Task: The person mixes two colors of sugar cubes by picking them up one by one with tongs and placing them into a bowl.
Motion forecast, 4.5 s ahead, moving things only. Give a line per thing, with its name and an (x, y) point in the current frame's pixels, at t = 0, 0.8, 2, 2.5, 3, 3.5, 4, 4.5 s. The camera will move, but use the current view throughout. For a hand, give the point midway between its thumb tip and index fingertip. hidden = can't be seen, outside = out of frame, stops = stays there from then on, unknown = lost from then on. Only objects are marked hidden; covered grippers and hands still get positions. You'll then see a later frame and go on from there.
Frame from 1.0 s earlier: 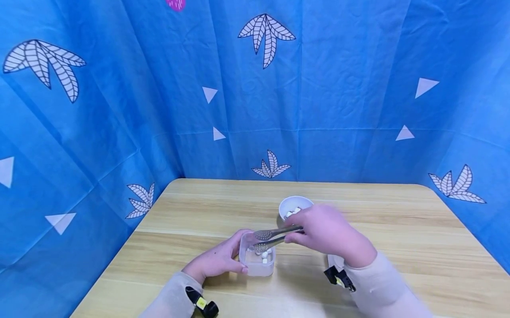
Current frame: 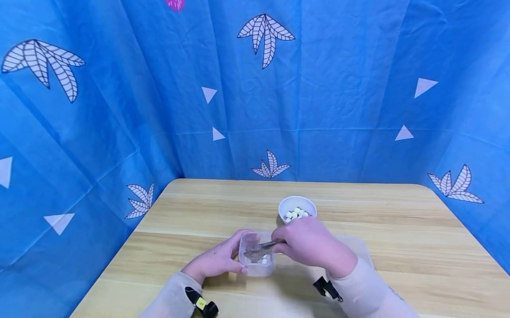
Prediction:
metal tongs: (265, 246) (286, 214) (321, 201) (309, 200) (281, 220) (270, 239) (265, 242) (263, 239)
right hand: (272, 251) (294, 217) (327, 203) (323, 202) (293, 220) (276, 239) (273, 242) (271, 236)

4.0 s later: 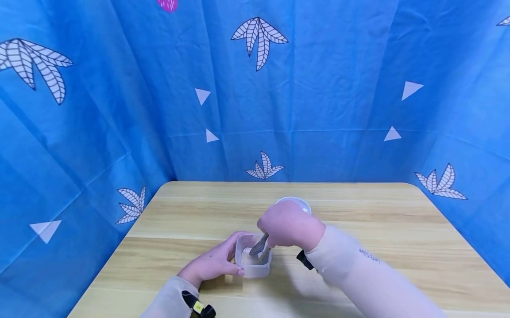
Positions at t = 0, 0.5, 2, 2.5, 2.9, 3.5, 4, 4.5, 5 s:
metal tongs: (261, 243) (260, 240) (270, 229) (296, 208) (314, 201) (314, 198) (295, 206) (269, 232) (265, 245)
right hand: (270, 242) (268, 237) (277, 228) (305, 208) (323, 202) (322, 200) (305, 206) (274, 230) (268, 245)

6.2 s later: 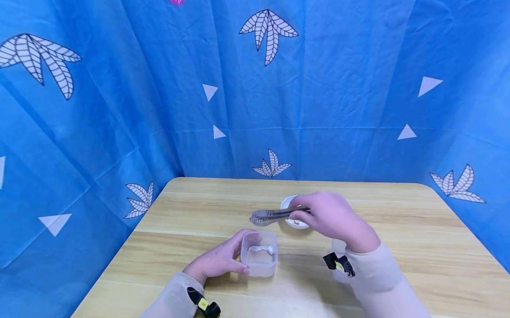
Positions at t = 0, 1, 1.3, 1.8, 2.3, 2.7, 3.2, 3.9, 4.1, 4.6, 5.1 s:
metal tongs: (275, 216) (308, 200) (307, 199) (291, 205) (274, 231) (266, 247) (266, 245) (266, 233) (271, 221) (290, 204) (307, 200)
white sugar cube: (271, 250) (271, 250) (271, 250) (271, 250) (271, 250) hidden hidden hidden (260, 235) (271, 213) hidden
right hand: (287, 216) (313, 202) (313, 201) (304, 205) (280, 232) (270, 242) (269, 241) (273, 233) (278, 222) (300, 205) (311, 201)

